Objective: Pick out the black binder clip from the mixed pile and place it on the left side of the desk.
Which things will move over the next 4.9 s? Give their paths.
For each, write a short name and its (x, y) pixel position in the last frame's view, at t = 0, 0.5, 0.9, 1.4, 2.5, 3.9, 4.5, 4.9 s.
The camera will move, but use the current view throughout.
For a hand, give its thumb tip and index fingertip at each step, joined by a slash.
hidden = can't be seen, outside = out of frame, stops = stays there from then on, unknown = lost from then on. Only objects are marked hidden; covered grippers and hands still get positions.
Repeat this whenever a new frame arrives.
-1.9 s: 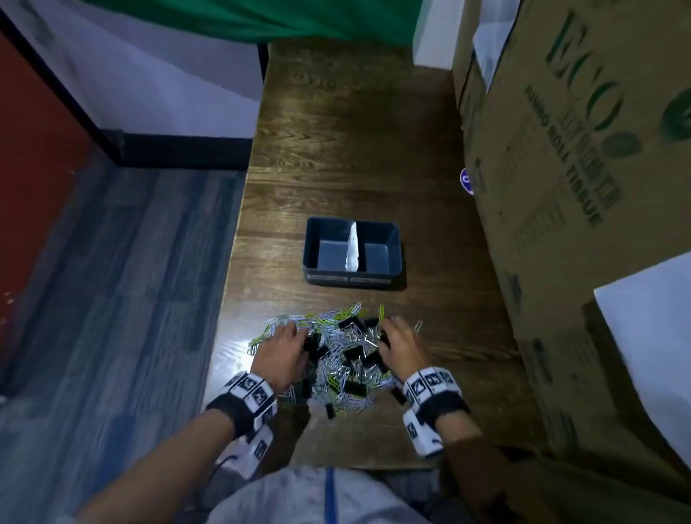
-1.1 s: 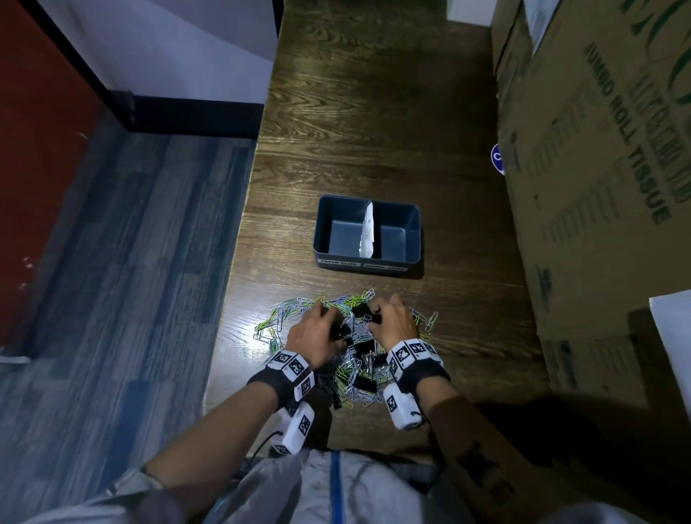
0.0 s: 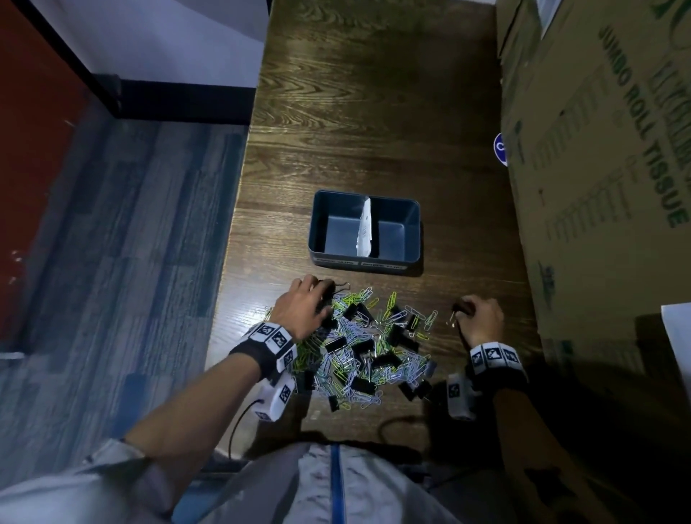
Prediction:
black binder clip: (328, 292) (332, 302) (280, 281) (275, 286) stops
black binder clip: hidden hidden hidden hidden hidden (311, 330) (234, 308) (242, 308)
black binder clip: hidden (396, 340) (399, 346) (462, 328) (477, 344) stops
black binder clip: hidden hidden hidden hidden (383, 334) (452, 338) stops
small black binder clip: hidden hidden hidden hidden hidden (419, 371) (421, 375) (450, 352)
left hand: (334, 309)/(330, 280) (338, 313)/(332, 291) (288, 291)/(276, 275) (347, 338)/(368, 300) (256, 288)/(251, 280) (315, 346)/(312, 322) (246, 314)/(238, 305) (267, 354)/(255, 337)
right hand: (461, 316)/(462, 304) (386, 351)/(392, 330) (392, 355)/(391, 343) (457, 334)/(462, 329) (374, 341)/(380, 328) (404, 386)/(410, 361) (415, 386)/(413, 361) (441, 361)/(441, 346)

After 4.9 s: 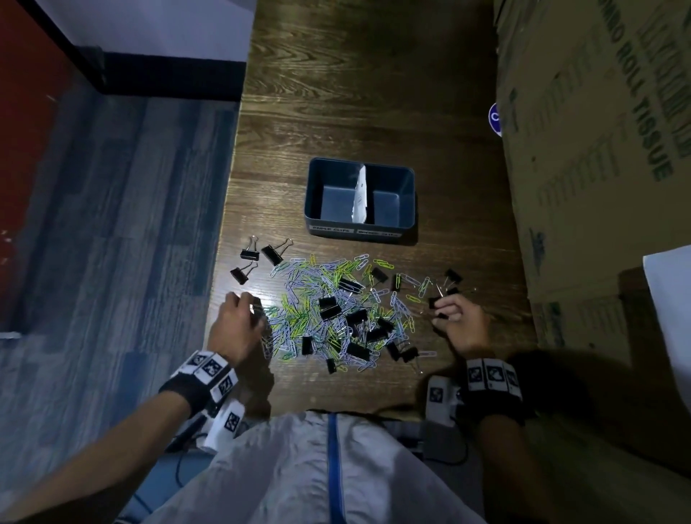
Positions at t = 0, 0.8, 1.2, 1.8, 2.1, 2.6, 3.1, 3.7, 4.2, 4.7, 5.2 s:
pile of coloured paper clips: (335, 310) (354, 309) (360, 306) (358, 309) (360, 311) (351, 311) stops
black binder clip: hidden hidden hidden hidden hidden hidden (333, 295) (345, 303) (344, 303) (347, 299) (330, 292)
small black binder clip: (443, 314) (463, 317) stops
black binder clip: hidden hidden hidden hidden (369, 290) (374, 284) (436, 277) stops
small shiny binder clip: hidden hidden hidden hidden hidden hidden (381, 302) (381, 302) (384, 295) (392, 288) (405, 291)
left hand: (265, 320)/(253, 304) (323, 304)/(309, 280) (342, 303)/(329, 272) (344, 303)/(349, 273) (345, 320)/(356, 286) (328, 307)/(332, 286) (316, 309)/(319, 289) (343, 316)/(338, 291) (337, 317)/(334, 298) (343, 315)/(341, 290) (336, 303)/(327, 290)
right hand: (434, 325)/(435, 310) (418, 308)/(421, 295) (373, 309)/(380, 285) (370, 298)/(362, 265) (369, 301)/(365, 280) (369, 292)/(369, 279) (425, 280)/(425, 271) (406, 301)/(407, 288) (373, 305)/(377, 292) (383, 296)/(392, 280) (394, 296)/(404, 282)

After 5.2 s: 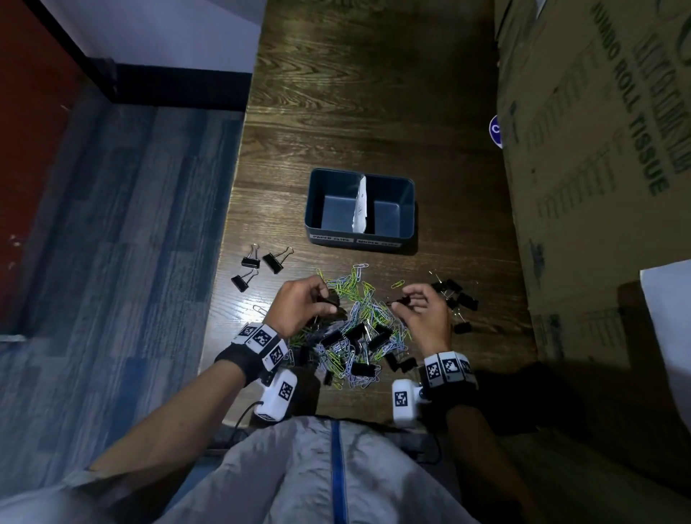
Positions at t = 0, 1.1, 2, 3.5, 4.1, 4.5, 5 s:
black binder clip: (328, 301) (243, 304) (249, 307) stops
black binder clip: hidden (311, 320) (333, 313) (253, 284) stops
small shiny binder clip: (404, 301) (484, 291) stops
black binder clip: hidden (407, 365) (394, 344) (456, 321) stops
small black binder clip: hidden hidden hidden (379, 352) (379, 349) (383, 344) (416, 327)
left hand: (334, 312)/(326, 299) (277, 328)/(270, 312) (327, 327)/(335, 304) (283, 371)/(286, 327) (325, 356)/(330, 335) (332, 346)/(330, 326) (329, 339)/(333, 321)
right hand: (392, 306)/(403, 292) (431, 345)/(440, 343) (387, 356)/(390, 344) (387, 358)/(394, 315) (370, 357)/(376, 340) (376, 350)/(377, 339) (409, 330)/(410, 317)

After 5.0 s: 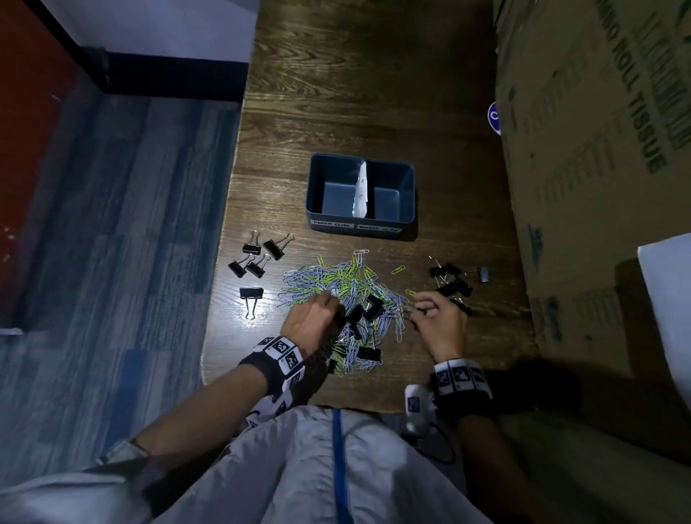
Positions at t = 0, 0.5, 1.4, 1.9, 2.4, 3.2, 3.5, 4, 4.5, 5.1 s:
black binder clip: (340, 316) (345, 314) (258, 261) (277, 265) stops
black binder clip: hidden hidden hidden hidden hidden hidden (352, 318) (261, 323) stops
small black binder clip: (417, 311) (458, 288) (433, 317) stops
black binder clip: hidden hidden (372, 315) (369, 315) (373, 310) (448, 293) (419, 274) stops
black binder clip: (369, 353) (369, 353) (369, 353) (369, 353) (369, 353) (369, 353) (375, 348) (375, 339) (427, 303) (428, 293)
left hand: (331, 323)/(334, 306) (340, 324)/(341, 308) (262, 269)/(256, 265) (317, 344)/(317, 319) (314, 325)/(327, 322) (342, 338)/(350, 312) (349, 330)/(348, 309) (265, 336)/(256, 319) (332, 307)/(319, 269) (337, 307)/(315, 273)
right hand: (410, 314)/(411, 301) (457, 298)/(459, 287) (384, 306)/(388, 282) (369, 332)/(368, 304) (371, 320)/(370, 306) (445, 299)/(450, 289) (379, 338)/(380, 324) (367, 352)/(364, 332) (431, 317)/(428, 305) (403, 326)/(401, 309)

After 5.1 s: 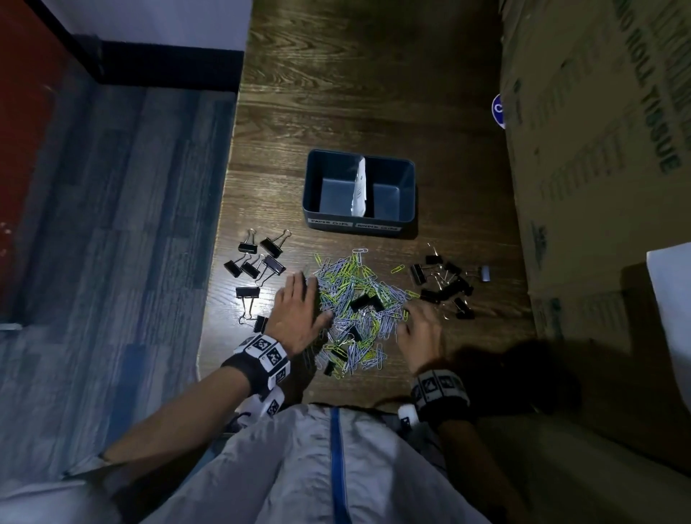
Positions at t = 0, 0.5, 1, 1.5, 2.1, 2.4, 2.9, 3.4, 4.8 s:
pile of coloured paper clips: (356, 309) (362, 313) (363, 311) (342, 308) stops
black binder clip: (360, 303) (360, 303) (360, 303) (360, 303) (359, 309) (360, 309) (295, 270) (271, 265) (274, 265)
black binder clip: (377, 304) (377, 304) (377, 304) (377, 304) (370, 304) (369, 305) (393, 300) (466, 282) hidden
left hand: (335, 308)/(312, 273) (356, 283)/(344, 250) (362, 295)/(362, 267) (326, 329)/(333, 299) (352, 324)/(356, 294) (357, 324)/(358, 298) (299, 276)/(293, 269) (273, 276)/(269, 258) (302, 342)/(297, 329)
right hand: (402, 327)/(401, 309) (374, 312)/(387, 287) (370, 285)/(384, 262) (386, 311)/(379, 296) (373, 323)/(371, 299) (372, 320)/(368, 297) (384, 308)/(390, 294) (464, 288)/(468, 280) (351, 344)/(354, 332)

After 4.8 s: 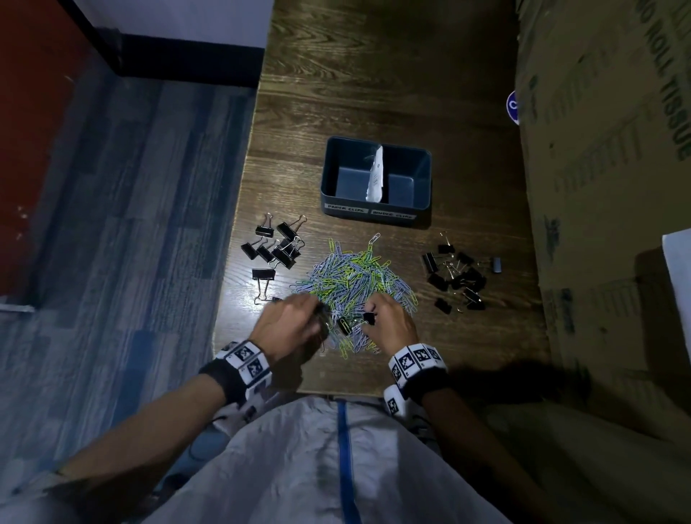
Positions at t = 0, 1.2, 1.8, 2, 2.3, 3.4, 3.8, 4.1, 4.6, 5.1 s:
black binder clip: (344, 325) (355, 321) (362, 320) (364, 323) (368, 309) (296, 269) (267, 272) (283, 276) (283, 287) (283, 287)
small black binder clip: (369, 318) (404, 289) (486, 276) (487, 275) (496, 272) stops
left hand: (316, 323)/(311, 310) (340, 331)/(349, 319) (351, 330)/(359, 315) (354, 330)/(361, 311) (359, 332)/(371, 312) (295, 272)/(298, 259) (268, 275)/(269, 266) (283, 288)/(283, 271) (321, 336)/(323, 289) (305, 356)/(297, 320)
right hand: (363, 328)/(367, 315) (391, 296)/(390, 284) (478, 281)/(485, 272) (477, 282)/(483, 270) (410, 310)/(406, 299) (347, 283)/(344, 258) (316, 311)/(308, 278) (336, 315)/(332, 286) (320, 274)/(323, 246) (352, 266)/(368, 235)

